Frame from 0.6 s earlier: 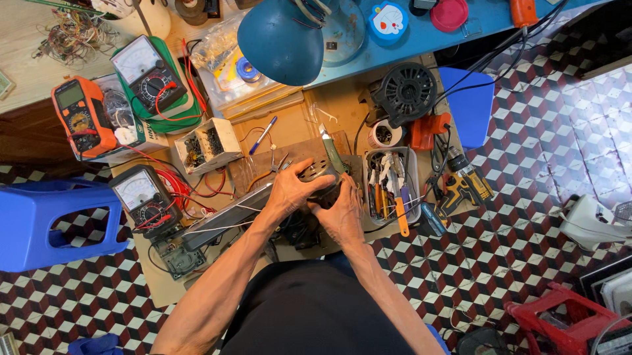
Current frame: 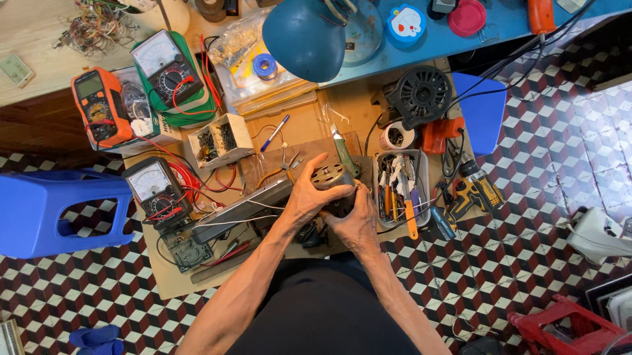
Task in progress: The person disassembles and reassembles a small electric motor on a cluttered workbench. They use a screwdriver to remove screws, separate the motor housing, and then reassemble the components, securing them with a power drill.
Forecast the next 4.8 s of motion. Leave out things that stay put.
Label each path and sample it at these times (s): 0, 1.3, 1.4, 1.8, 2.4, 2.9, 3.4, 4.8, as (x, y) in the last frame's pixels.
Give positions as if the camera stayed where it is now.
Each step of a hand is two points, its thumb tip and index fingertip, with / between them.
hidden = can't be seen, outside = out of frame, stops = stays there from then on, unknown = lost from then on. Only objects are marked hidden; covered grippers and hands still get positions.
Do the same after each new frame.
left hand: (345, 191)/(324, 157) (354, 195)/(329, 165) (354, 193)/(331, 167) (356, 191)/(332, 169) (342, 182)/(321, 173) (330, 176)/(317, 172) (331, 175)/(317, 171) (338, 175)/(320, 176)
right hand: (322, 212)/(349, 181) (330, 211)/(355, 179) (330, 211)/(355, 179) (330, 210)/(353, 185) (323, 213)/(352, 177) (389, 217)/(383, 210) (349, 218)/(350, 220) (328, 221)/(360, 186)

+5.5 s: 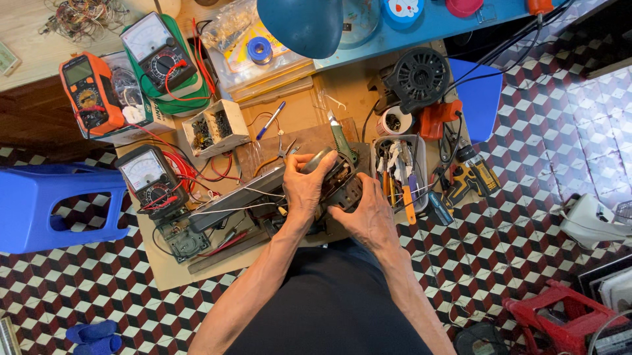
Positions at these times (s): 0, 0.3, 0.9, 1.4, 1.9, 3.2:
slotted motor end cover with rotor: (346, 192) (352, 198) (356, 200) (367, 193) (373, 191) (368, 202)
left hand: (333, 157)/(315, 159) (327, 152)/(311, 157) (321, 144)/(312, 153) (326, 141)/(334, 156) (312, 148)/(325, 179) (370, 197)/(349, 176)
right hand: (332, 211)/(361, 175) (340, 217)/(365, 181) (352, 225)/(360, 181) (380, 208)/(369, 183) (387, 199)/(373, 180) (379, 219)/(371, 197)

